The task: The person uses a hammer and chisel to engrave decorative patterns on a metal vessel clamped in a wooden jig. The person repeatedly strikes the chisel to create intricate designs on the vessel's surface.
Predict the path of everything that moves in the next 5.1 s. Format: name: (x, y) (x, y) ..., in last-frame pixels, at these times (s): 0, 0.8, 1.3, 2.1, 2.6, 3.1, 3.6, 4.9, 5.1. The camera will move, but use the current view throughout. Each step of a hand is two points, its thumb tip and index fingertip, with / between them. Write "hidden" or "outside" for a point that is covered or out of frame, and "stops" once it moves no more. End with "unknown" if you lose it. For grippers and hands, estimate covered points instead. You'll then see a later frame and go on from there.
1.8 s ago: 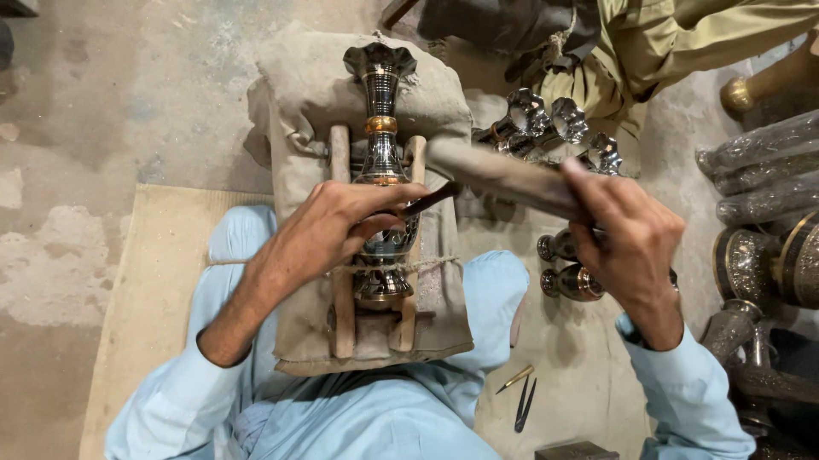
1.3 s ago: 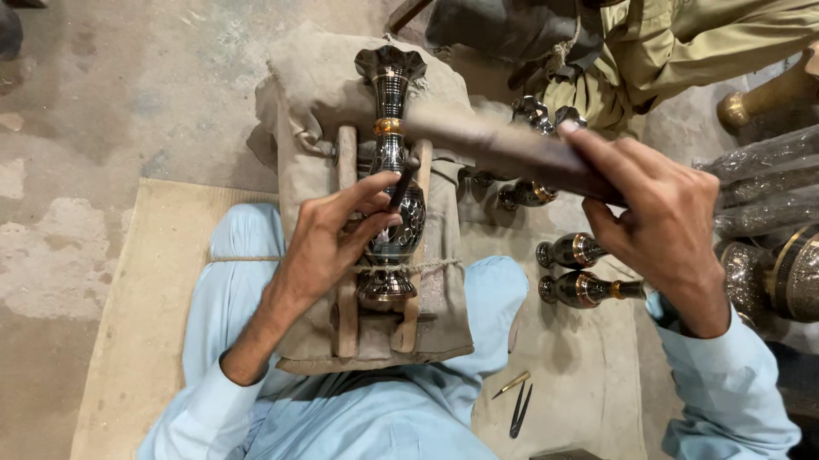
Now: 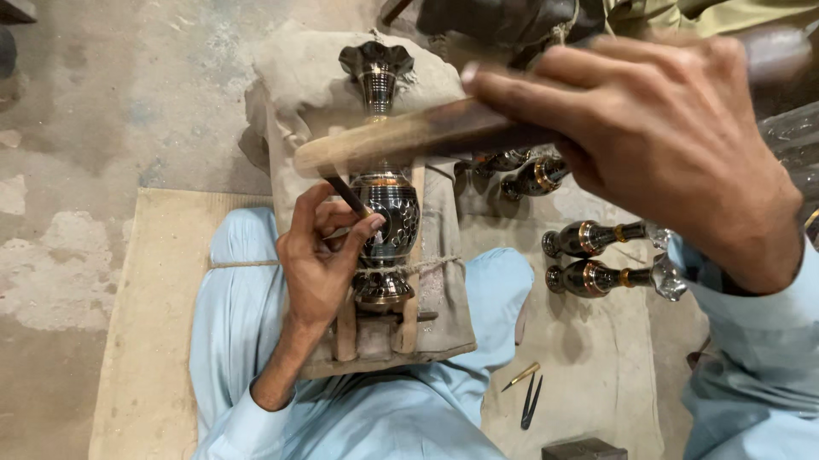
wooden mallet stick: (550, 112) (511, 144) (545, 181) (530, 243) (516, 210) (520, 243) (576, 202) (540, 121) (553, 128)
dark slim chisel: (351, 198) (400, 194) (416, 208) (424, 232) (424, 214) (427, 210) (425, 209) (352, 184) (339, 186)
left hand: (377, 206)/(339, 164) (390, 222)/(395, 176) (392, 230)/(419, 187) (377, 243)/(425, 217) (394, 232)/(429, 200) (397, 233)/(433, 200) (395, 227)/(428, 193) (372, 213)/(341, 174) (367, 207)/(332, 174)
right hand: (537, 125)/(484, 63) (571, 169)/(546, 107) (557, 213)/(569, 164) (546, 244)/(551, 214) (538, 259)/(545, 212) (532, 261)/(523, 217) (555, 231)/(564, 205) (546, 132)/(504, 89) (540, 134)/(499, 99)

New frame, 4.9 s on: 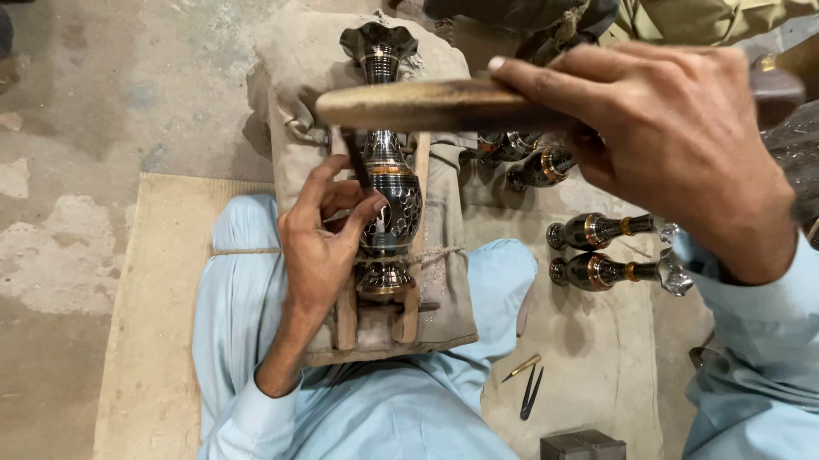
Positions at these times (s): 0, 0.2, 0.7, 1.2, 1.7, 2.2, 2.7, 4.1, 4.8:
wooden mallet stick: (557, 105) (570, 113) (471, 69) (507, 64) (554, 98) (573, 153) (516, 203) (613, 147) (580, 75)
dark slim chisel: (360, 170) (346, 172) (347, 177) (368, 168) (394, 171) (412, 180) (420, 182) (438, 186) (374, 160)
left hand: (379, 200)/(349, 160) (374, 194)/(339, 160) (376, 197)/(338, 162) (382, 197)/(356, 154) (390, 204)/(386, 154) (393, 210)/(412, 160) (398, 210)/(422, 166) (405, 212)/(440, 167) (382, 195)/(363, 148)
right hand: (563, 117)/(520, 70) (556, 119)/(514, 82) (539, 105)/(489, 30) (545, 112)/(521, 42) (557, 157)/(543, 97) (560, 194)/(553, 143) (541, 239)/(539, 188) (576, 199)/(595, 148) (564, 93)/(563, 21)

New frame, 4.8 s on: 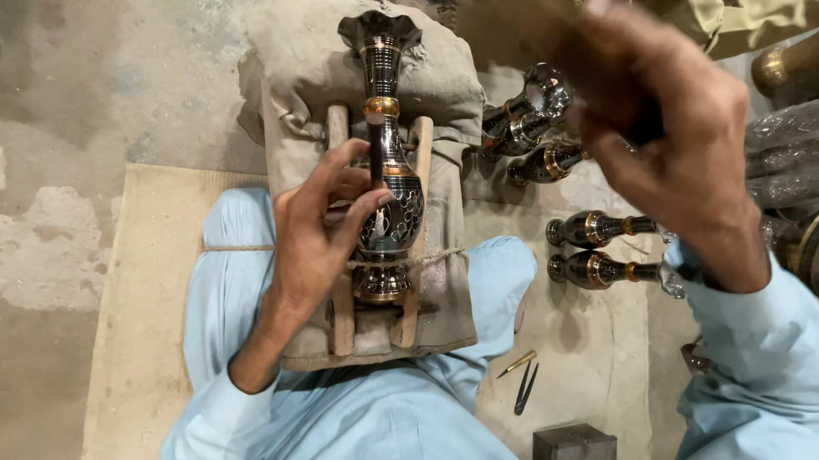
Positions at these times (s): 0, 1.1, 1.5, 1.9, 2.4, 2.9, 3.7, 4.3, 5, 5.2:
wooden mallet stick: (601, 77) (536, 24) (551, 67) (514, 66) (536, 101) (520, 128) (517, 153) (425, 181) (497, 246) (499, 273)
dark slim chisel: (376, 160) (341, 174) (352, 164) (367, 161) (387, 162) (389, 174) (299, 157) (306, 184) (435, 181) (448, 199)
dark engraved metal vase: (385, 169) (385, 169) (385, 169) (385, 169) (385, 169) (385, 169) (385, 169) (369, 155) (380, 180) (380, 180)
left hand: (384, 196)/(365, 147) (379, 181)/(334, 146) (390, 178)/(347, 134) (396, 181)/(359, 133) (391, 200)/(375, 152) (377, 207)/(382, 157) (326, 185)/(297, 135) (320, 222)/(314, 170) (418, 209)/(443, 165) (419, 221)/(450, 188)
right hand: (581, 95)/(586, 17) (570, 66)/(533, 5) (568, 72)/(502, 29) (565, 98)/(518, 47) (567, 124)/(537, 72) (561, 150)/(546, 83) (514, 221)/(512, 156) (422, 235)/(399, 181) (439, 301)/(450, 287) (457, 317)/(469, 302)

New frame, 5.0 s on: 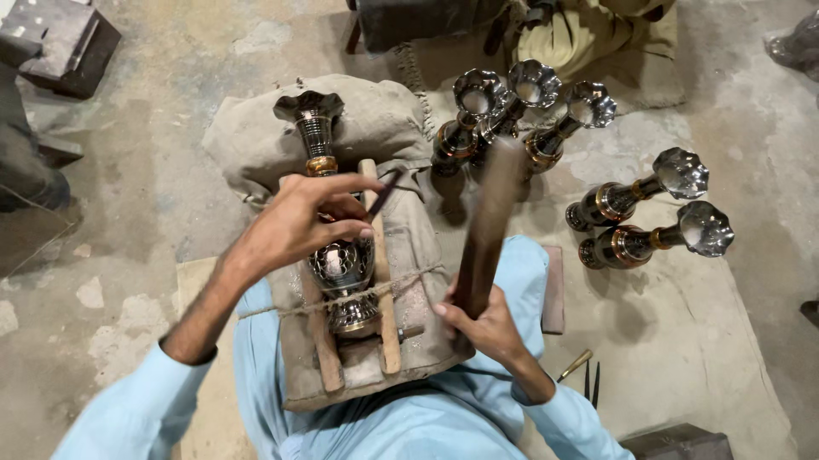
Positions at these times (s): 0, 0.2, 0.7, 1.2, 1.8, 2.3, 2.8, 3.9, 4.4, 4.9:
wooden mallet stick: (486, 240) (495, 267) (488, 320) (480, 309) (492, 310) (481, 309) (479, 323) (481, 332) (482, 272) (498, 192)
dark slim chisel: (379, 202) (399, 214) (410, 235) (409, 239) (404, 225) (408, 239) (410, 254) (408, 263) (393, 224) (371, 187)
left hand: (370, 232)/(383, 184) (377, 241)/(399, 203) (380, 246)/(421, 225) (382, 242)/(416, 224) (379, 237)/(402, 204) (375, 246)/(405, 225) (375, 247)/(410, 242) (367, 243)/(415, 240) (365, 240)/(396, 215) (356, 217)/(368, 175)
right hand: (440, 309)/(451, 293) (461, 321)/(471, 304) (457, 349)/(479, 319) (462, 352)/(479, 333) (457, 345)/(475, 324) (463, 353)/(481, 335) (459, 362)/(475, 347) (459, 366)/(474, 355) (475, 325)/(491, 300) (503, 231)/(507, 173)

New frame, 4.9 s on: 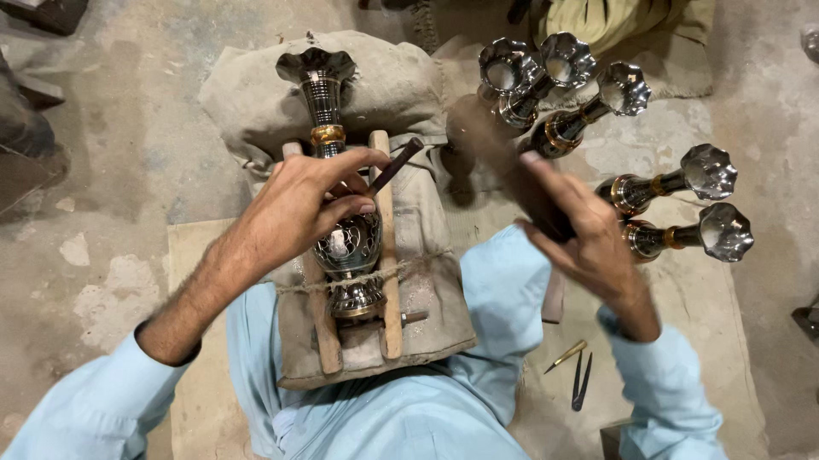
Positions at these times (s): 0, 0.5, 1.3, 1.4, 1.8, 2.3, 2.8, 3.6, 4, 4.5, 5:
wooden mallet stick: (525, 181) (486, 137) (479, 72) (409, 30) (496, 77) (423, 39) (400, 43) (469, 70) (468, 86) (531, 224) (519, 171)
dark slim chisel: (390, 171) (368, 164) (315, 163) (313, 163) (311, 168) (312, 167) (318, 166) (335, 159) (345, 162) (346, 153) (381, 175)
left hand: (373, 203)/(387, 158) (358, 199)/(361, 151) (333, 193)/(307, 153) (335, 195)/(305, 156) (341, 192)/(300, 156) (344, 193)/(305, 160) (348, 194)/(310, 161) (351, 197)/(325, 155) (355, 201)/(337, 155) (348, 199)/(335, 143) (363, 211)/(380, 163)
right hand: (526, 222)/(537, 162) (523, 164)/(508, 102) (473, 88)/(433, 22) (462, 79)/(415, 2) (492, 80)/(419, 35) (491, 69)/outside (480, 84)/(419, 3) (507, 106)/(451, 49) (512, 119)/(474, 52) (460, 284)/(471, 253) (512, 237)/(539, 183)

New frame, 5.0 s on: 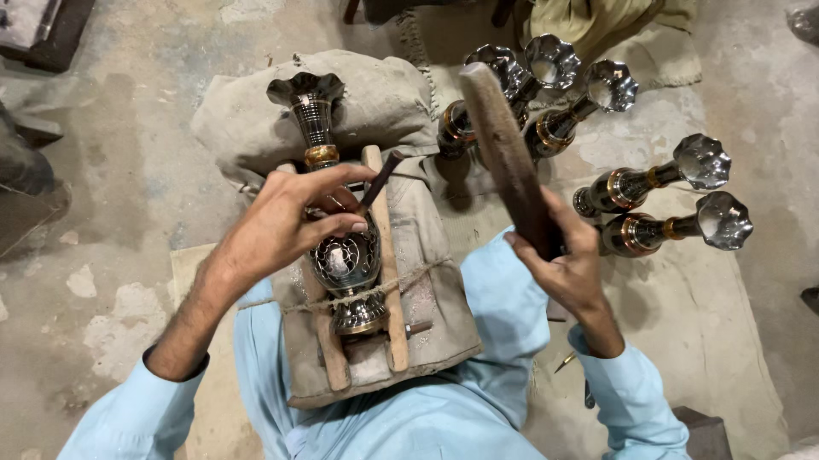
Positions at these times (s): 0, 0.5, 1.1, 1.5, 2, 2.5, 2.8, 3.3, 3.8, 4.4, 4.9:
wooden mallet stick: (514, 172) (498, 210) (509, 230) (499, 262) (464, 278) (514, 294) (535, 293) (498, 280) (506, 277) (498, 277) (502, 252)
dark slim chisel: (377, 185) (395, 202) (401, 222) (408, 242) (415, 228) (414, 242) (413, 240) (411, 244) (411, 241) (410, 239) (409, 226)
left hand: (362, 221)/(376, 173) (370, 233)/(397, 189) (364, 242)/(402, 214) (369, 236)/(413, 228) (378, 242)/(413, 219) (374, 249)/(417, 223) (372, 243)/(416, 223) (371, 242)/(414, 225) (368, 242)/(411, 222) (366, 239)/(408, 222) (364, 241)/(405, 212)
right hand: (511, 238)/(534, 184) (522, 240)/(524, 189) (525, 252)/(541, 221) (510, 281)/(516, 246) (484, 314)/(475, 260) (494, 312)/(516, 277) (499, 310)/(517, 276) (508, 308)/(520, 277) (510, 309)/(528, 270) (508, 304)/(523, 261) (517, 297)/(530, 249)

